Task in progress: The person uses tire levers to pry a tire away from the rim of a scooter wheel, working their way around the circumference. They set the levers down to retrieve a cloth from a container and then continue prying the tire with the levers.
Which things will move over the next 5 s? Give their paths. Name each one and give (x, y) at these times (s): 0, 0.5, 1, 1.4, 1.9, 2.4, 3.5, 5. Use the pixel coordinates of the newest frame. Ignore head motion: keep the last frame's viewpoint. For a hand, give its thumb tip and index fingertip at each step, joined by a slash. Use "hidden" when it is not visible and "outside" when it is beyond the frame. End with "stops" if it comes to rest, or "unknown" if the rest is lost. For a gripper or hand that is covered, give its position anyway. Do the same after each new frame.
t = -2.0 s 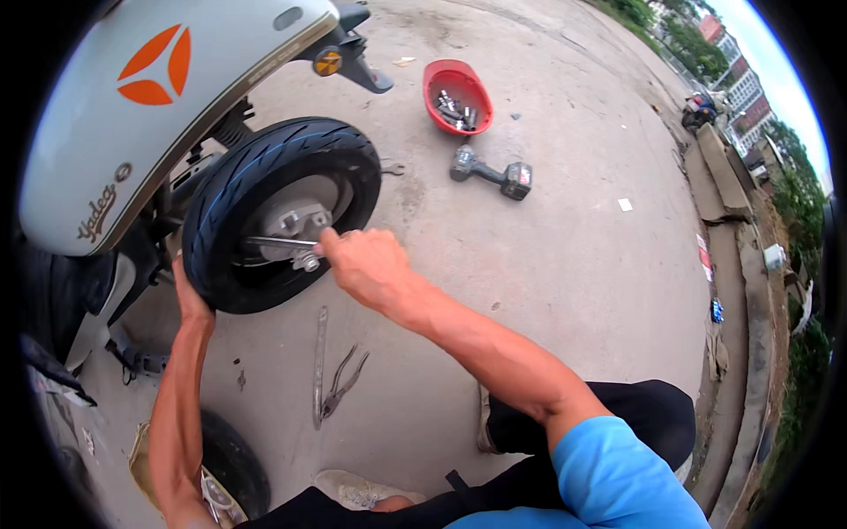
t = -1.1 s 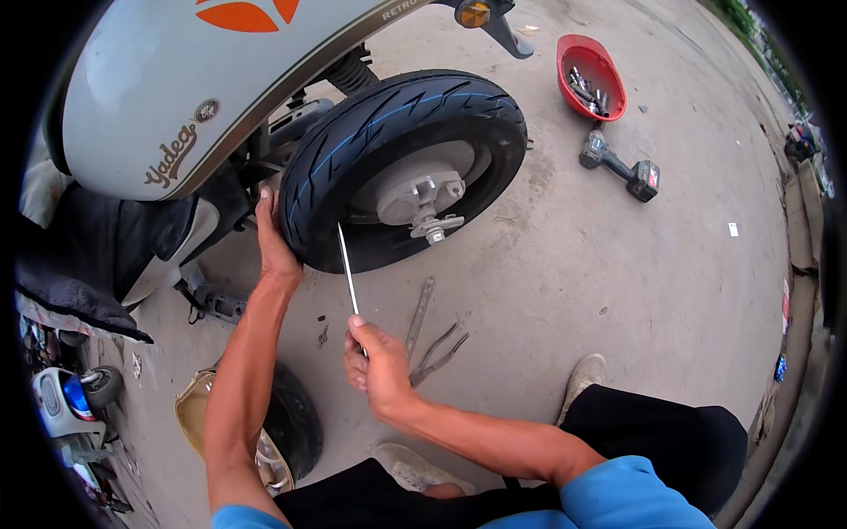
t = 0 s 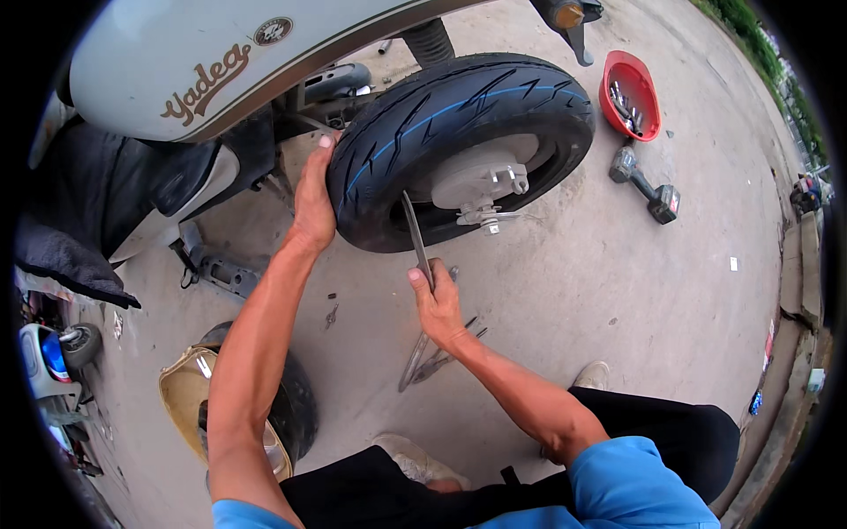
shiny curved tire lever: (420, 247) (474, 231) (457, 222) (444, 210) (423, 205) (418, 204) (374, 259) (425, 283)
scooter wheel with blue-striped black tire: (459, 153) (447, 151) (437, 148) (430, 149) (426, 147) (420, 146) (429, 150) (458, 148)
left hand: (320, 140)/(355, 139) (309, 149)/(341, 144) (303, 171)/(332, 157) (307, 173)/(328, 156) (304, 171)/(322, 151) (307, 166)/(322, 149) (289, 151)/(315, 140) (418, 175)/(359, 92)
right hand: (413, 269)/(420, 280) (534, 266)/(544, 269) (524, 268)/(521, 258) (521, 246)/(519, 252) (510, 246)/(502, 246) (510, 236)/(505, 238) (401, 299)/(403, 330) (403, 318)/(407, 335)

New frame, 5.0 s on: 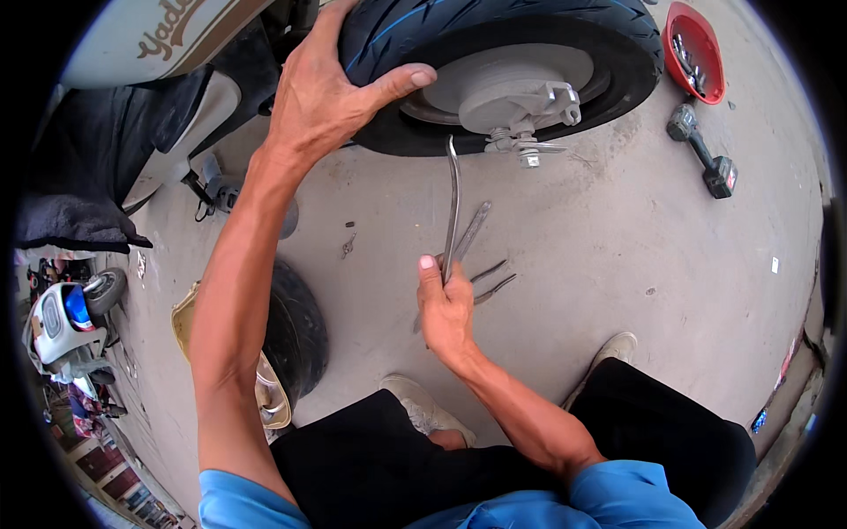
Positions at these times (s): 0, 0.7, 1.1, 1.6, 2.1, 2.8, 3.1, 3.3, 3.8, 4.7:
shiny curved tire lever: (453, 217) (431, 347) stops
dark flat tire lever: (464, 242) (464, 242) (464, 242) (456, 278) (456, 268) (550, 274) (553, 261) (533, 254) (615, 208) (543, 199)
flat metal bead holder with holes: hidden hidden hidden hidden hidden (264, 317) (200, 341) (240, 356) (451, 279) (455, 260)
left hand: (437, 86)/outside (450, 71)/outside (417, 86)/outside (253, 162)/(243, 110) (213, 343)/(217, 342) (241, 334)/(238, 330) (177, 364)/(174, 363) (199, 370)/(197, 363) (456, 268)/(443, 239) (333, 430)/(341, 420)
right hand: (419, 255)/(424, 274) (461, 271)/(463, 253) (449, 280)/(440, 259) (472, 275)/(468, 260) (486, 264)/(479, 261) (551, 273)/(545, 268) (587, 276)/(572, 253) (574, 279)/(578, 265) (643, 244)/(613, 255) (580, 236)/(570, 258)

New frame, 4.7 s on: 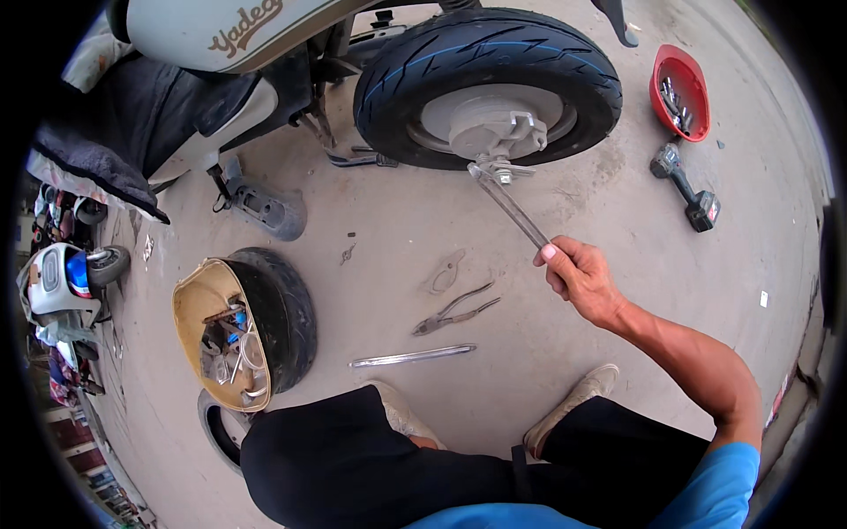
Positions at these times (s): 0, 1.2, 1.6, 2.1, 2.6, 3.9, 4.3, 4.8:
dark flat tire lever: (516, 216) (491, 229) (490, 226) (454, 178) (462, 159) (491, 147) (625, 130) outside
scooter wheel with blue-striped black tire: (487, 90) (487, 90) (487, 90) (487, 90) (487, 90) (501, 100) (507, 88) (500, 83)
left hand: (308, 421)/(318, 415) (414, 432)/(419, 429) (407, 430)/(411, 427) (278, 422)/(273, 418) (415, 116)/(434, 13) (430, 86)/outside (454, 70)/outside (441, 59)/outside
right hand: (547, 246)/(541, 269) (515, 249)/(518, 272) (514, 248)/(516, 272) (459, 223)/(447, 241) (456, 201)/(433, 217) (492, 187)/(472, 186) (635, 202)/(574, 188) unknown

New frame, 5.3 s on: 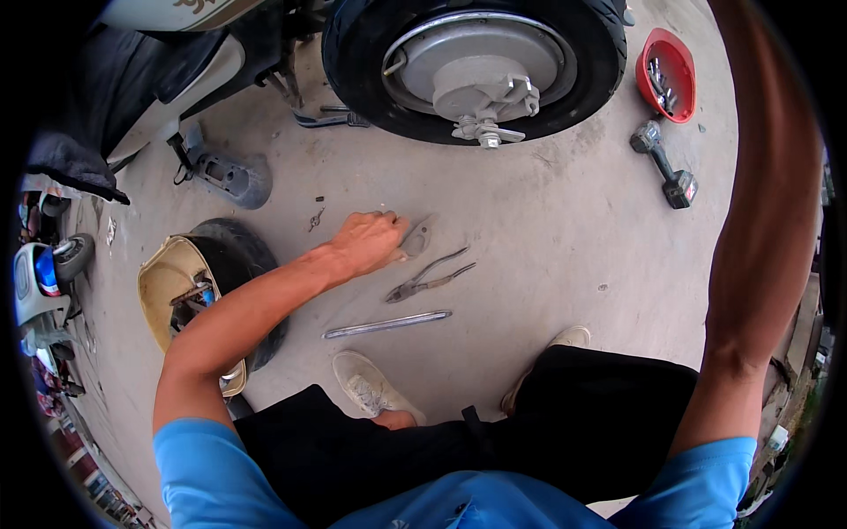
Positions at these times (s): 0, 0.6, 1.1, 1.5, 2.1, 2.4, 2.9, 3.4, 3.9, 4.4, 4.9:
dark flat tire lever: outside outside outside outside (581, 231) (570, 209) (537, 223) (458, 99) (436, 102) (387, 160) (364, 146)
flat metal bead holder with holes: (414, 239) (391, 232) (395, 32) (411, 43) (541, 33) stops
scooter wheel with blue-striped black tire: (474, 60) (474, 60) (474, 60) (474, 60) (474, 60) (473, 44) (479, 35) (478, 38) (477, 37) (467, 33) (470, 31)
left hand: (400, 251)/(398, 226) (393, 239)/(384, 224) (419, 35)/(398, 43) (431, 52)/(412, 65) (370, 124)/(327, 86) (383, 102)/(348, 69) (397, 81)/(363, 17) (392, 85)/(366, 19) (391, 84)/(366, 19) (379, 77)/(366, 14) (379, 70)/(367, 9)

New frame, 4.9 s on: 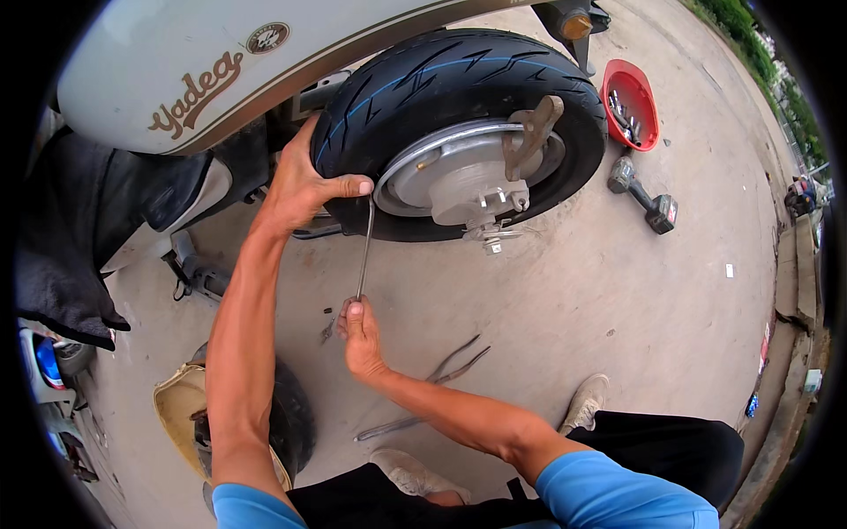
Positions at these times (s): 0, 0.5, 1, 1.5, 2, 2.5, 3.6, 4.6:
shiny curved tire lever: (404, 423) (404, 423) (404, 423) (404, 423) (404, 423) (433, 414) (431, 232) (389, 258)
dark flat tire lever: (365, 257) (369, 266) (339, 266) (331, 255) (327, 262) (328, 264) (329, 264) (325, 250)
scooter wheel with blue-striped black tire: (458, 136) (458, 135) (465, 132) (461, 135) (462, 174) (457, 157) (460, 138) (457, 135)
left hand: (378, 193)/(349, 118) (381, 208)/(340, 139) (392, 196)/(347, 114) (378, 194)/(355, 135) (371, 180)/(359, 126) (380, 186)/(354, 127) (379, 194)/(356, 123) (379, 187)/(351, 121)
right hand: (350, 300)/(341, 312) (352, 300)/(357, 294) (310, 325)/(314, 308) (311, 293)/(316, 276) (456, 385)/(455, 373) (481, 398)/(478, 390) (521, 262)/(516, 248) (383, 300)/(380, 305)

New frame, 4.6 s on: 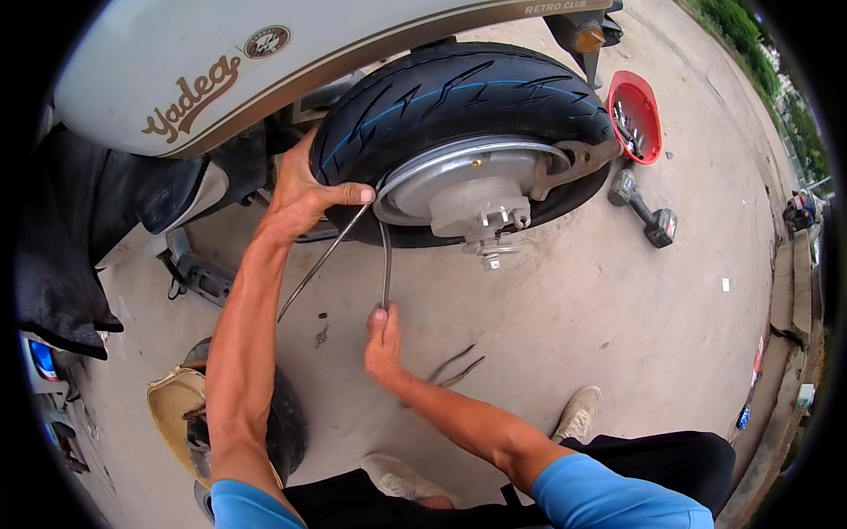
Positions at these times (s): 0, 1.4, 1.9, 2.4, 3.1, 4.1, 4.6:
shiny curved tire lever: (386, 264) (371, 253) (368, 259) (368, 261) (365, 258) stops
dark flat tire lever: (322, 259) (348, 282) (345, 250) (293, 288) (291, 286) (310, 282) (349, 340)
left hand: (379, 198)/(352, 126) (351, 284)/(344, 302) (349, 254)/(342, 245) (370, 216)/(341, 249) (354, 223)/(342, 218) (330, 266)/(306, 276) (399, 187)/(351, 107)
right hand: (379, 307)/(376, 312) (346, 292)/(352, 293) (343, 291)/(348, 289) (345, 292)/(350, 292) (339, 290)/(349, 293) (339, 290)/(345, 287) (339, 292)/(350, 295)

